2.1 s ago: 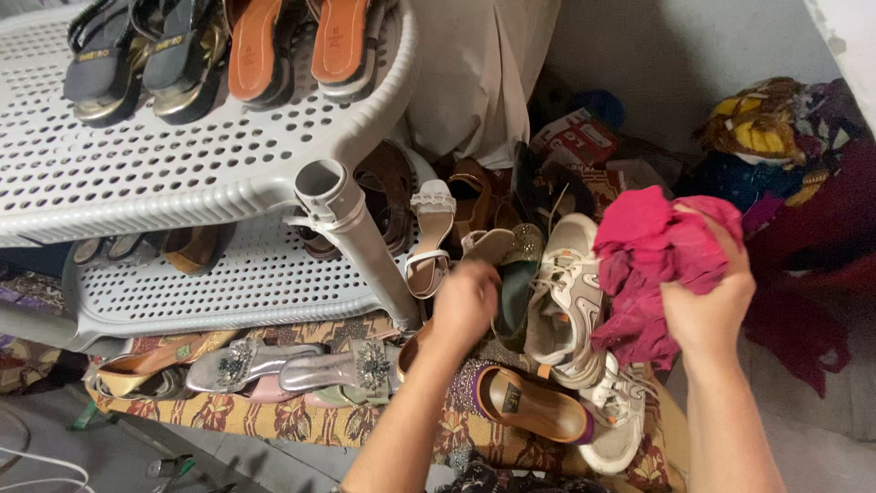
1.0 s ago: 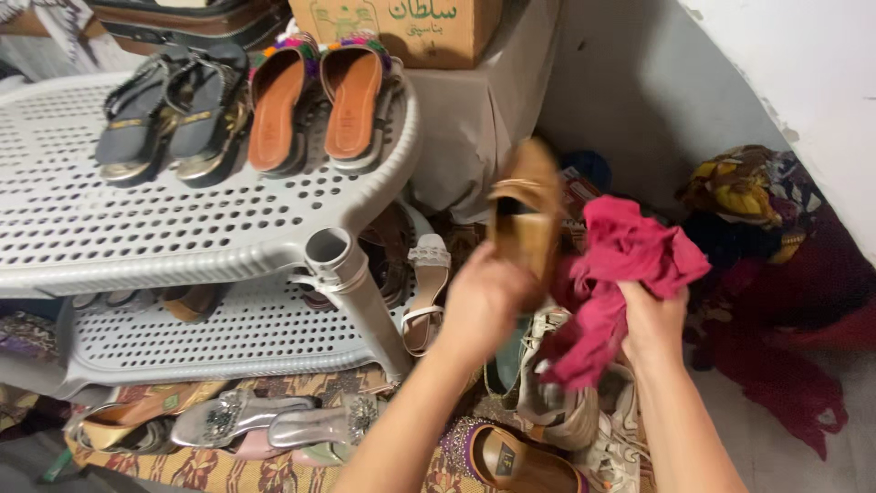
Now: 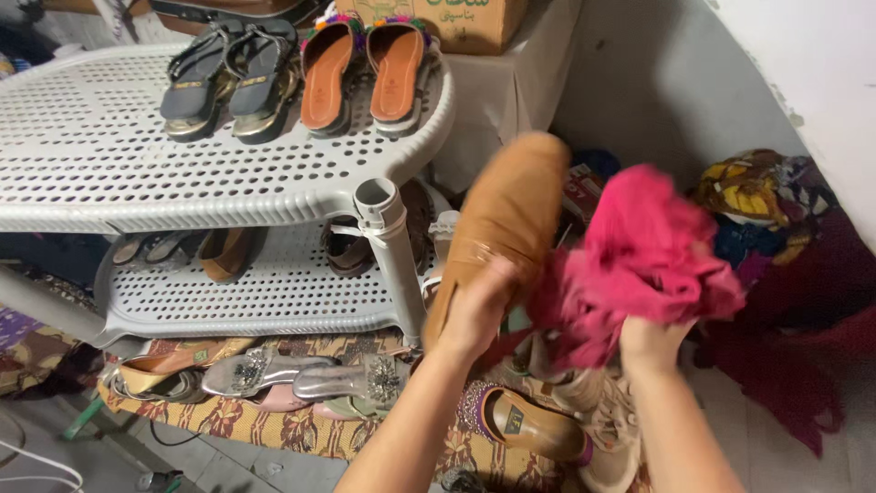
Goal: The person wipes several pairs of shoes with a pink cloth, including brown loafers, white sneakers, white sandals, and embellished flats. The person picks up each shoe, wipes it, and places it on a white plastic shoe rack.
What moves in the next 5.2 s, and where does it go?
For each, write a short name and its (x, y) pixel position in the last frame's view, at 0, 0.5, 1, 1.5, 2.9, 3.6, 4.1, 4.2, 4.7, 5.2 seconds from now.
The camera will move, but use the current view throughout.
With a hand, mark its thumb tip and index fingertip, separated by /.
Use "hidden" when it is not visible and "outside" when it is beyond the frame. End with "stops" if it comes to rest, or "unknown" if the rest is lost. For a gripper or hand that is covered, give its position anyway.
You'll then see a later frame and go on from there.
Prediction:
pink cloth: (637, 267) (563, 256) (600, 251) (620, 269) (561, 249) (524, 259) (514, 326) (532, 327) (503, 310) (511, 314)
tan suede loafer: (500, 240) (440, 333) (452, 324) (471, 274) (472, 264) (456, 191) (459, 230) (442, 240) (413, 352) (404, 334)
left hand: (505, 257)/(523, 225) (531, 327)/(532, 324) (524, 338)/(527, 340) (455, 304)/(475, 260) (369, 288)/(489, 243) (356, 257)/(461, 194) (439, 305)/(492, 218) (479, 315)/(489, 233) (546, 333)/(564, 295) (493, 304)/(505, 276)
right hand: (638, 269)/(653, 250) (563, 280)/(559, 244) (560, 254)/(572, 230) (648, 251)/(669, 217) (528, 269)/(543, 246) (506, 306)/(514, 280) (498, 341)/(499, 315) (537, 305)/(539, 293) (484, 364)/(468, 327) (524, 314)/(520, 307)

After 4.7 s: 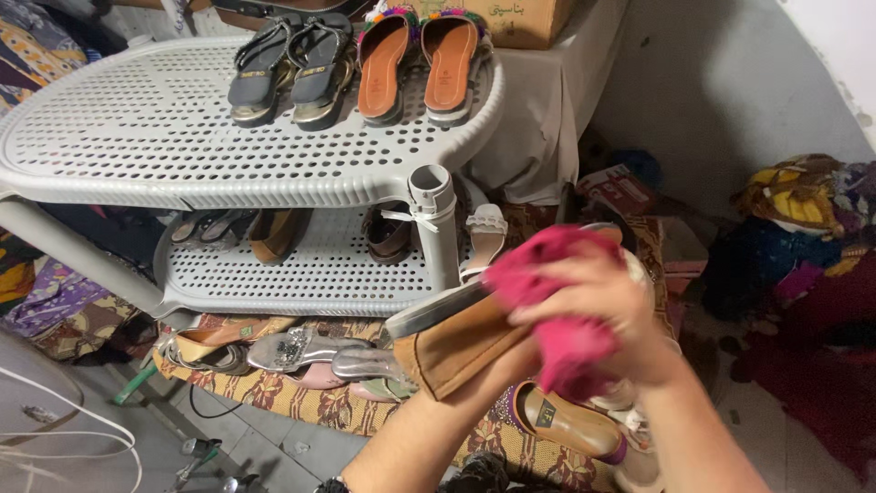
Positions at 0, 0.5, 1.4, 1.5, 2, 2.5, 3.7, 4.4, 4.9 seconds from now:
pink cloth: (554, 301) (559, 307) (631, 261) (649, 246) (630, 265) (578, 357) (708, 354) (736, 287) (641, 312)
tan suede loafer: (458, 340) (446, 324) (571, 209) (583, 200) (555, 211) (469, 161) (522, 174) (539, 205) (551, 239)
left hand: (594, 328)/(612, 291) (536, 299)/(549, 272) (623, 332)/(596, 268) (614, 339)/(599, 283) (540, 263)/(552, 239) (446, 198)/(469, 173) (521, 167)/(487, 141) (500, 165)/(523, 165) (520, 205)/(568, 212)
right hand: (533, 354)/(519, 317) (571, 308)/(569, 300) (590, 282)/(644, 244) (608, 276)/(680, 239) (582, 279)/(632, 226) (562, 356)/(549, 299) (715, 319)/(717, 259) (725, 269)/(743, 243) (640, 303)/(663, 271)

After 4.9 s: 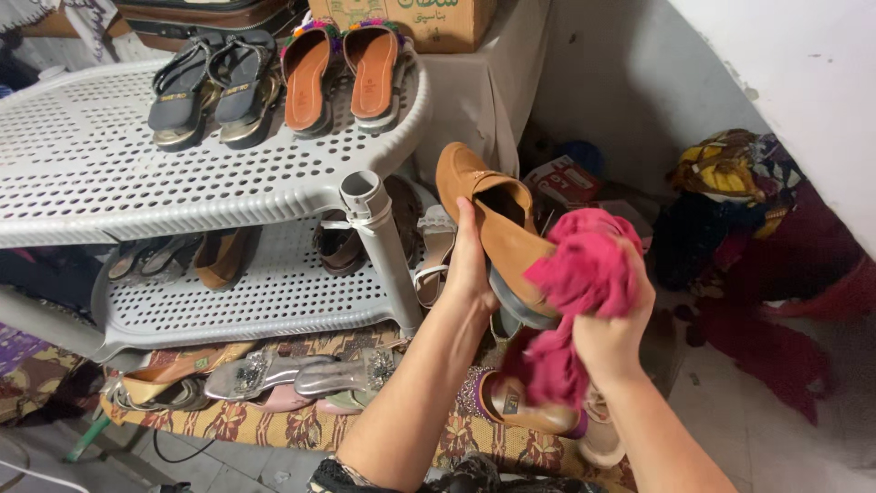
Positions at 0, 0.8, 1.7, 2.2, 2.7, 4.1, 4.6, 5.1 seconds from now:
pink cloth: (578, 288) (573, 280) (344, 336) (368, 344) (369, 340) (374, 336) (358, 327) (352, 320)
tan suede loafer: (495, 230) (482, 261) (302, 308) (253, 284) (273, 249) stops
left hand: (460, 200)/(509, 202) (449, 258)/(503, 262) (301, 379)/(313, 362) (244, 324)/(249, 320) (264, 249)/(258, 243) (273, 274)/(248, 239) (361, 255)/(361, 223) (398, 253)/(385, 225)
right hand: (576, 280)/(591, 247) (553, 273)/(571, 221) (342, 345)/(322, 318) (361, 310)/(335, 282) (369, 315)/(347, 282) (377, 302)/(361, 270) (365, 311)/(350, 276) (358, 318)/(341, 283)

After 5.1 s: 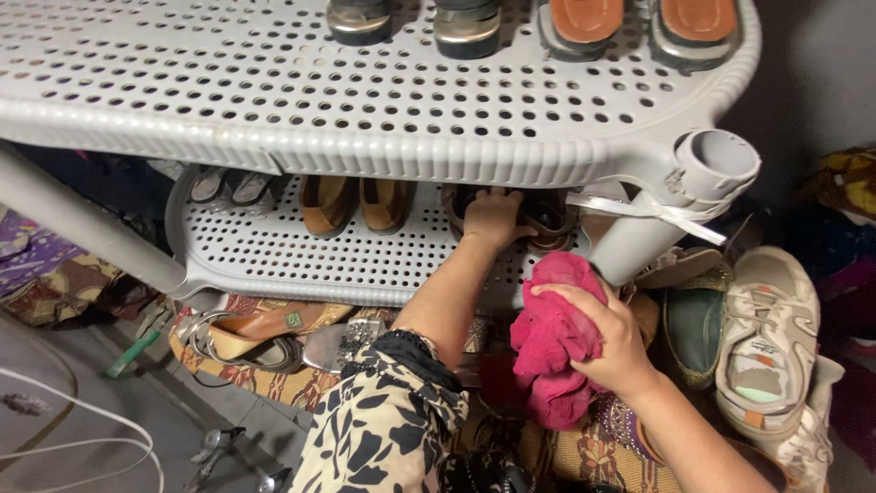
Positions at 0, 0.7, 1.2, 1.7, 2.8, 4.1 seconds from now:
pink cloth: (554, 340) (829, 351) outside outside outside outside
white and beige sneaker: (766, 342) (765, 345) (763, 346) (745, 342) outside outside
left hand: (531, 236)/(517, 198) (536, 225)/(523, 231) (752, 359)/(743, 355) (733, 321)/(747, 324) outside outside
right hand: (554, 335)/(546, 287) (815, 363)/(864, 289) outside outside outside outside

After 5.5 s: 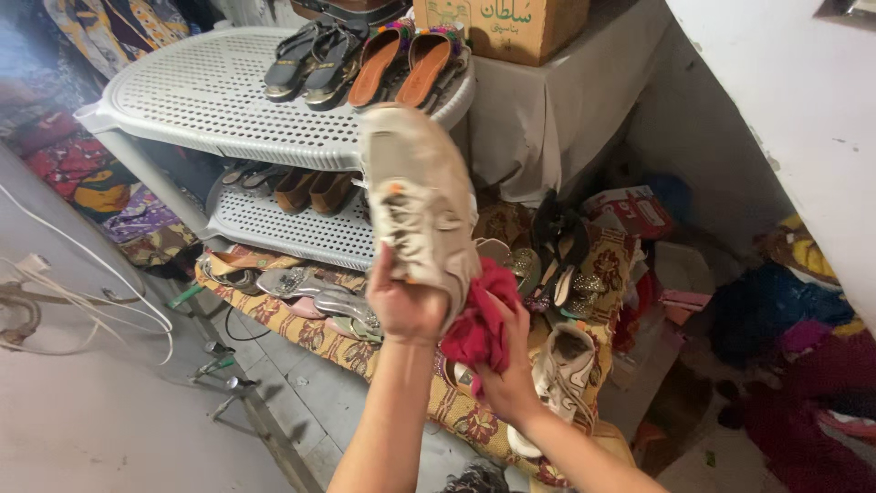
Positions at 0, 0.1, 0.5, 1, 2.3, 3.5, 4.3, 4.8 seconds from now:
pink cloth: (479, 322) (481, 351) (483, 373) (447, 381) (395, 285) (413, 289) (590, 265) (694, 340)
white and beige sneaker: (418, 205) (398, 214) (418, 244) (378, 253) (387, 208) hidden (430, 178) (430, 178)
white and beige sneaker: (558, 383) (558, 383) (558, 383) (558, 383) (558, 383) (558, 383) (558, 383) (562, 408)
left hand: (380, 242)/(399, 206) (356, 248)/(380, 207) (366, 250)/(397, 222) (411, 325)/(396, 297) (386, 221)/(391, 211) (445, 203)/(438, 204) (488, 281)/(491, 271) (570, 391)/(578, 372)
right hand: (480, 359)/(498, 304) (493, 348)/(496, 311) (512, 313)/(484, 297) (445, 322)/(422, 320) (390, 292)/(394, 257) (405, 298)/(418, 260) (585, 255)/(613, 235) (686, 327)/(729, 307)

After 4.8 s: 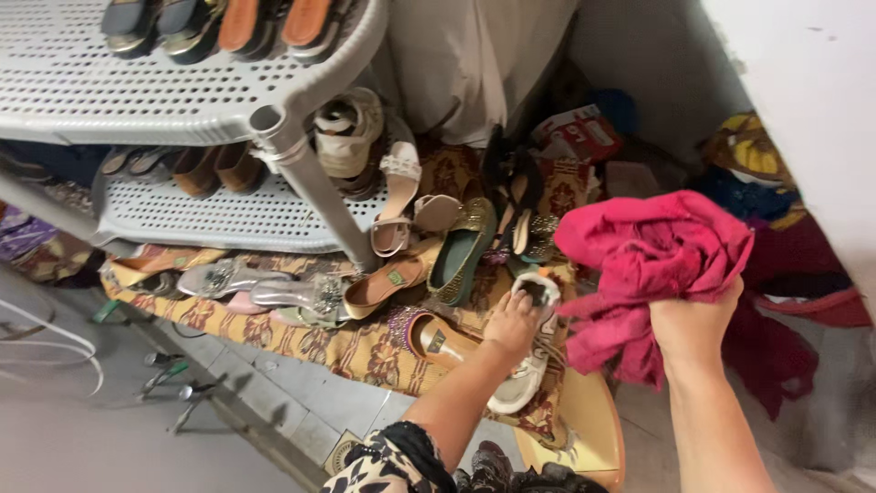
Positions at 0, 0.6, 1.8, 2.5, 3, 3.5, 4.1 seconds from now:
pink cloth: (646, 267) (729, 259) (654, 188) (543, 202) (599, 203) (599, 203) (497, 211)
white and beige sneaker: (524, 345) (586, 253) (500, 184) (465, 203) (492, 211) (489, 207) (405, 225)
left hand: (531, 326)/(537, 305) (577, 239)/(566, 233) (469, 188)/(496, 171) (465, 190)/(500, 187) (493, 215)/(501, 200) (481, 234)/(485, 208) (484, 254)/(474, 221)
right hand: (638, 256)/(680, 228) (719, 250)/(766, 202) (591, 245)/(632, 192) (546, 259)/(531, 231) (591, 177)/(598, 152) (586, 177)/(595, 150) (489, 254)/(489, 216)

